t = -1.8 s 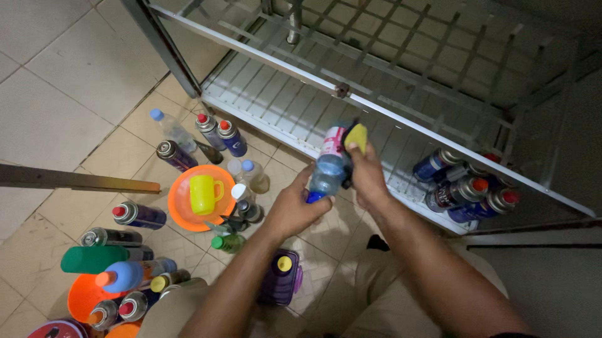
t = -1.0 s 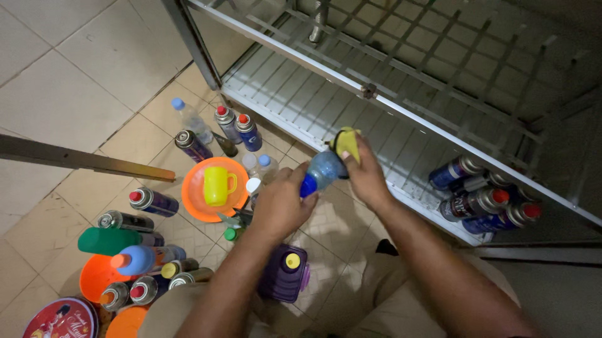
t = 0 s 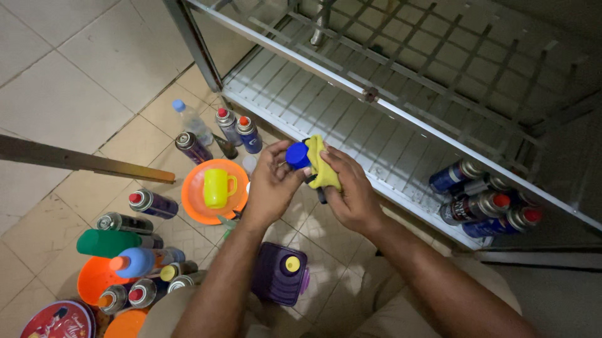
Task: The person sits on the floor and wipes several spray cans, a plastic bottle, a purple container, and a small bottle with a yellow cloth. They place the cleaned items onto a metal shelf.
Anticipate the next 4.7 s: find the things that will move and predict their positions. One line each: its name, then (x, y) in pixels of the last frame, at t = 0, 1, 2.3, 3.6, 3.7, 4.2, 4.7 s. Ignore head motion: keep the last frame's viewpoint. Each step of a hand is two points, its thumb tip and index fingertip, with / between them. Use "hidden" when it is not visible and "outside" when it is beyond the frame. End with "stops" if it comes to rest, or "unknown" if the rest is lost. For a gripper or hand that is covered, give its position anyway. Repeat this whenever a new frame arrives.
clear plastic bottle with blue cap and pink label: (309, 165) (320, 176) (301, 159) (321, 177) (318, 173) (309, 167) (387, 166)
yellow and black cloth: (322, 167) (332, 160) (337, 165) (341, 157) (342, 163) (337, 193) (392, 197)
left hand: (307, 170)/(291, 143) (318, 175)/(311, 143) (273, 143)/(265, 122) (329, 187)/(320, 156) (329, 181)/(314, 152) (323, 162)/(308, 137) (410, 162)/(397, 141)
right hand: (333, 187)/(326, 155) (336, 169)/(333, 140) (342, 156)/(338, 145) (338, 155)/(337, 141) (338, 158)/(334, 148) (333, 189)/(334, 167) (391, 189)/(415, 162)

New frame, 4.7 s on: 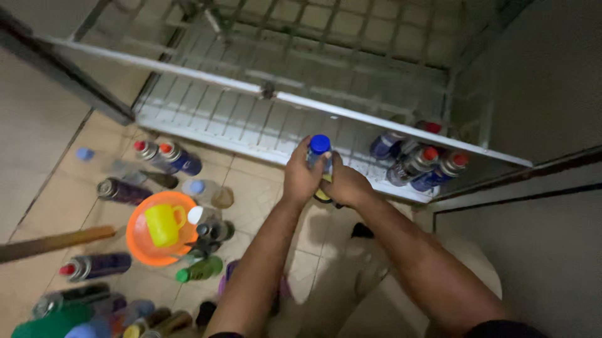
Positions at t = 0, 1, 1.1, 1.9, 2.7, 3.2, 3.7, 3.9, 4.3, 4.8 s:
clear plastic bottle with blue cap and pink label: (319, 156) (378, 117) (379, 116) (367, 123) stops
yellow and black cloth: (325, 190) (357, 163) (359, 161) (350, 167) (273, 201) (187, 244) (180, 243) (179, 240) (173, 235) (165, 213)
green and gold spray can: (172, 324) (172, 324) (172, 324) (172, 324) (172, 324) (172, 324) hidden hidden hidden (128, 318)
left hand: (327, 154)/(311, 135) (386, 113)/(382, 91) (385, 118)/(382, 92) (367, 131)/(353, 115) (211, 219)/(192, 206) (138, 292)/(130, 291) (173, 315)/(167, 311) (172, 305)/(170, 304) (168, 302)/(171, 301) (136, 323)/(106, 312)
right hand: (320, 183)/(337, 149) (349, 156)/(355, 161) (351, 151)/(363, 144) (351, 161)/(365, 154) (264, 189)/(273, 186) (174, 236)/(181, 225) (170, 239)/(173, 225) (167, 234)/(171, 221) (162, 231)/(164, 219) (156, 202)/(159, 194)

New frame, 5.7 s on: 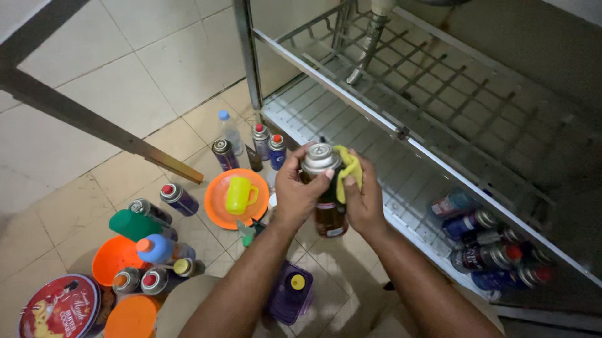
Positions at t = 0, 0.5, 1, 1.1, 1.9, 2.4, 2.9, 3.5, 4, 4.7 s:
yellow and black cloth: (348, 173) (345, 166) (341, 176) (350, 172) (358, 172) (340, 182) (348, 186) (350, 186) (342, 180) (349, 189)
green and gold spray can: (325, 191) (320, 191) (302, 189) (300, 181) (319, 194) (310, 192) (312, 194) (319, 192) (314, 189) (320, 193)
left hand: (330, 172)/(316, 145) (343, 195)/(307, 145) (329, 194)/(295, 160) (321, 194)/(293, 159) (331, 212)/(322, 172) (334, 192)/(310, 159) (339, 204)/(319, 163) (340, 200)/(316, 159) (328, 184)/(307, 152) (335, 196)/(318, 154)
right hand: (353, 177)/(349, 156) (342, 165)/(336, 147) (335, 175)/(343, 157) (342, 177)/(352, 157) (376, 147)/(363, 146) (351, 169)/(340, 153) (351, 168)/(341, 166) (352, 164)/(340, 163) (347, 172)/(341, 154) (358, 169)/(342, 159)

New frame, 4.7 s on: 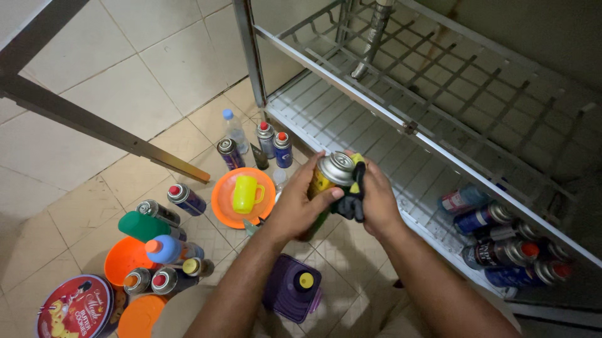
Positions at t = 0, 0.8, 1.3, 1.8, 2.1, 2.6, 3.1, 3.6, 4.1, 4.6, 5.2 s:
yellow and black cloth: (354, 186) (344, 184) (343, 181) (348, 188) (320, 194) (342, 192) (345, 187) (332, 189) (356, 166) (333, 205) (348, 169)
green and gold spray can: (325, 191) (318, 191) (317, 193) (323, 198) (300, 186) (326, 196) (323, 195) (314, 188) (338, 197) (310, 182) (328, 191)
left hand: (340, 193)/(322, 151) (332, 183)/(313, 162) (326, 171)/(312, 153) (336, 184)/(326, 158) (283, 157)/(288, 149) (319, 176)/(327, 166) (331, 180)/(311, 157) (311, 170)/(301, 150) (351, 190)/(333, 164) (294, 167)/(295, 148) (338, 181)/(321, 158)
right hand: (362, 165)/(346, 155) (351, 171)/(343, 162) (344, 177)/(344, 166) (362, 164)/(346, 163) (321, 194)/(321, 175) (350, 179)/(350, 157) (356, 172)/(343, 167) (329, 190)/(334, 164) (369, 165)/(360, 148) (341, 176)/(324, 167) (352, 175)/(349, 151)

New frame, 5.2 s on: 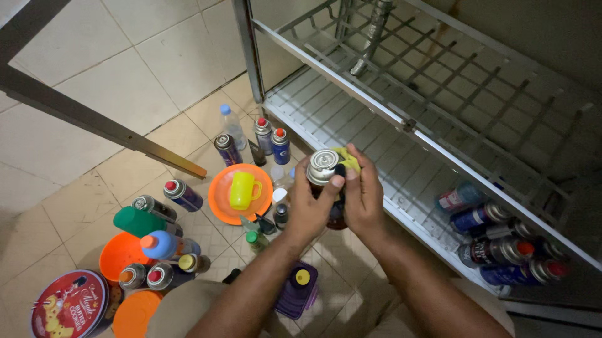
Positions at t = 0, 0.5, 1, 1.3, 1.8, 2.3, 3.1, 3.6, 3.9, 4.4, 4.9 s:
yellow and black cloth: (348, 166) (337, 192) (342, 178) (330, 198) (348, 167) (335, 198) (351, 167) (344, 176) (351, 177) (348, 171) (344, 180)
green and gold spray can: (328, 189) (319, 183) (328, 179) (311, 179) (335, 192) (321, 182) (332, 206) (323, 194) (312, 198) (315, 207) (322, 193)
left hand: (338, 178)/(321, 156) (312, 166)/(308, 150) (326, 163)/(319, 146) (286, 155)/(299, 148) (344, 182)/(325, 164) (302, 161)/(310, 152) (344, 185)/(332, 176) (343, 208)/(325, 170) (348, 219)/(332, 174) (341, 196)/(328, 171) (346, 210)/(324, 171)
right hand: (352, 172)/(350, 149) (348, 168)/(336, 158) (351, 165)/(345, 148) (338, 172)/(327, 165) (356, 164)/(349, 151) (349, 169)/(333, 162) (352, 163)/(353, 142) (331, 181)/(334, 156) (336, 169)/(340, 163) (341, 170)/(340, 147) (329, 178)/(333, 163)

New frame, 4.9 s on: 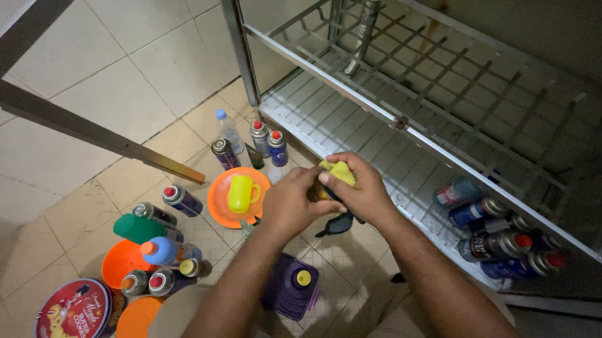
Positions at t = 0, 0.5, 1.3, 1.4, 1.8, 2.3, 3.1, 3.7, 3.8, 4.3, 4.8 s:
yellow and black cloth: (340, 178) (358, 173) (351, 175) (361, 170) (333, 190) (331, 185) (320, 193) (326, 198) (330, 200) (327, 199) (320, 205)
green and gold spray can: (318, 192) (325, 194) (320, 194) (320, 194) (313, 185) (309, 184) (303, 181) (309, 194) (312, 198) (308, 195) (302, 187)
left hand: (343, 209)/(320, 170) (349, 217)/(330, 176) (345, 197)/(326, 162) (344, 203)/(325, 168) (330, 175)/(319, 151) (324, 174)/(309, 148) (312, 162)/(292, 143) (327, 175)/(305, 157) (332, 182)/(312, 160) (320, 172)/(295, 160) (290, 159)/(302, 148)
right hand: (324, 178)/(328, 162) (346, 157)/(346, 158) (365, 149)/(360, 144) (381, 139)/(378, 135) (343, 166)/(340, 148) (339, 170)/(341, 147) (327, 181)/(332, 152) (334, 182)/(340, 150) (343, 178)/(341, 150) (332, 182)/(336, 152) (318, 191)/(325, 158)

